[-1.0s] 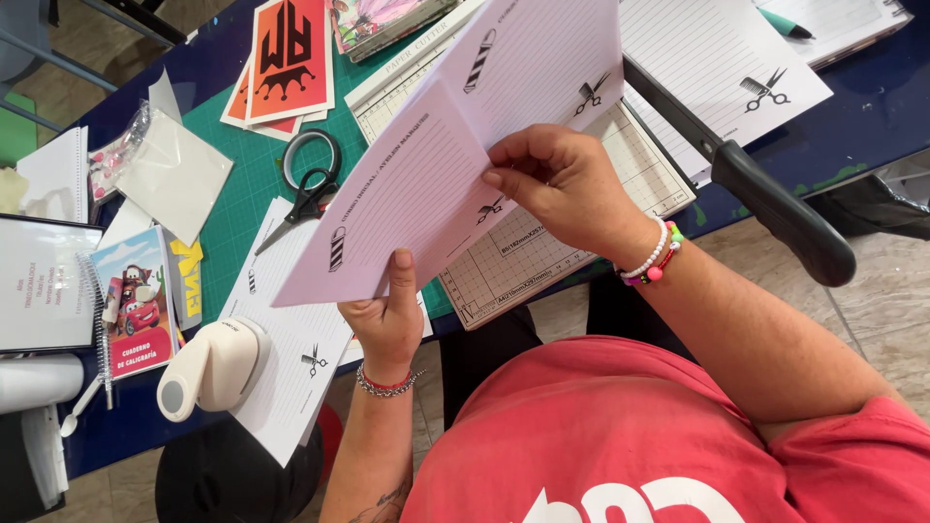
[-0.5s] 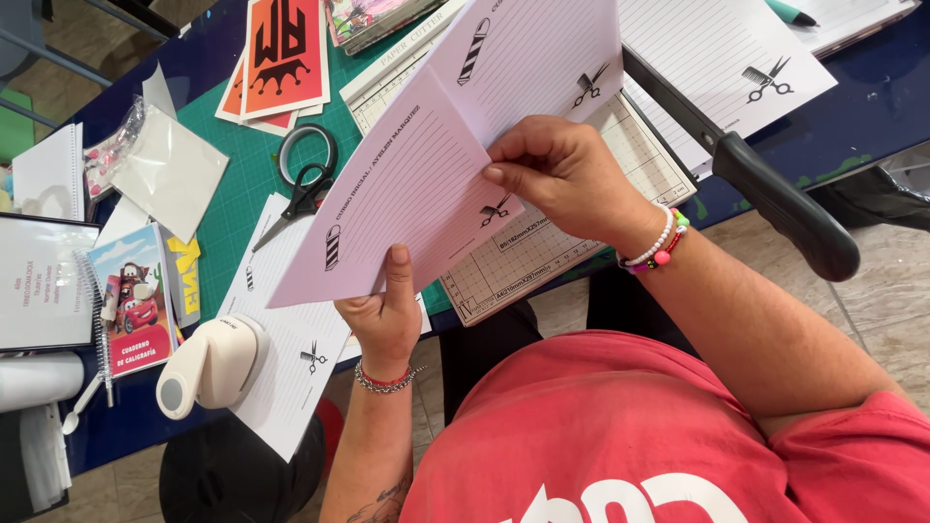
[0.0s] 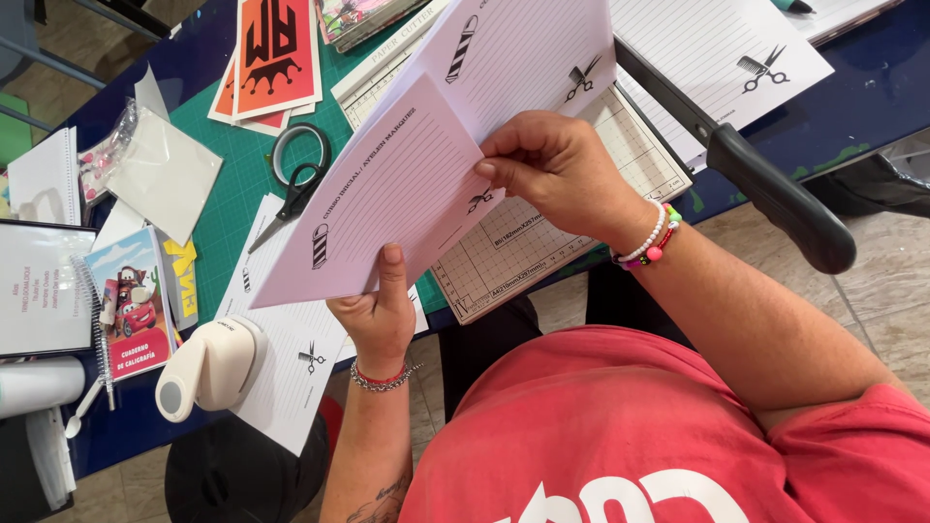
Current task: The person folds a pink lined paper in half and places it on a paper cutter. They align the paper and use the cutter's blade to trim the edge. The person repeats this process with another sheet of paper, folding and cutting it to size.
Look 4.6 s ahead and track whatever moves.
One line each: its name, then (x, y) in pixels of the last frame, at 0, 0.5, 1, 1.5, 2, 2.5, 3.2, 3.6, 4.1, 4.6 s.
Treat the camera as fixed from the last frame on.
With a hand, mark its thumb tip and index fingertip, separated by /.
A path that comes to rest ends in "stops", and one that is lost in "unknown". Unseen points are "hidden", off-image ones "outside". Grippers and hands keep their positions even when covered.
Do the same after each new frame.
left hand: (399, 245)/(361, 219) (398, 245)/(360, 220) (397, 246)/(361, 221) (384, 244)/(370, 236) (382, 242)/(344, 220) (375, 243)/(324, 219) (374, 248)/(312, 228) (380, 243)/(318, 221) (381, 239)/(318, 218) (386, 230)/(331, 205)
right hand: (478, 168)/(478, 159) (478, 168)/(478, 159) (479, 167)/(477, 156) (472, 164)/(480, 153) (473, 156)/(481, 148) (475, 150)/(481, 141) (473, 146)/(483, 139) (472, 145)/(482, 139) (476, 144)/(482, 137) (483, 161)/(493, 142)

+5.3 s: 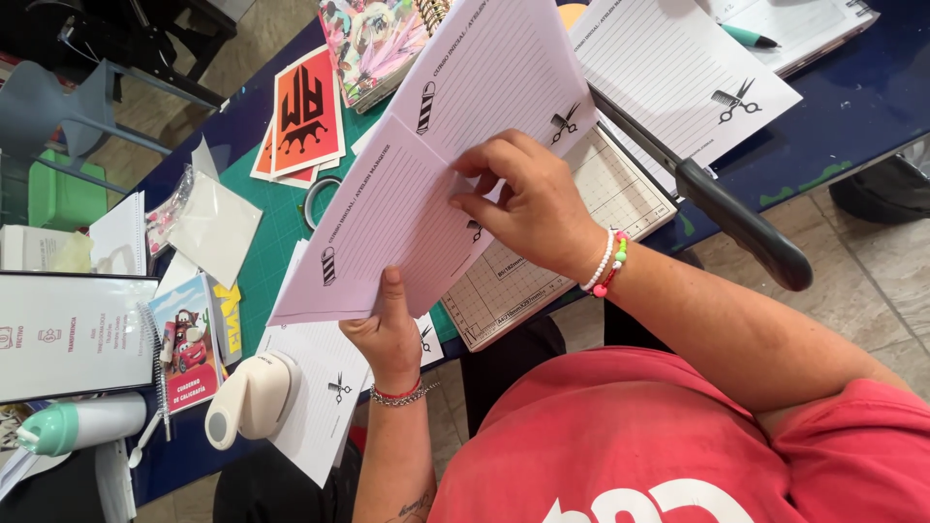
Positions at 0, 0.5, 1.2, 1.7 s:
pink lined paper sheets: (437, 157) (445, 162) (433, 150) (382, 169)
left hand: (397, 269)/(361, 248) (400, 268)/(350, 246) (380, 263)/(359, 242) (331, 280)/(288, 254)
right hand: (456, 195)/(463, 170) (453, 194)/(462, 166) (493, 207)/(501, 183) (487, 251)/(525, 225)

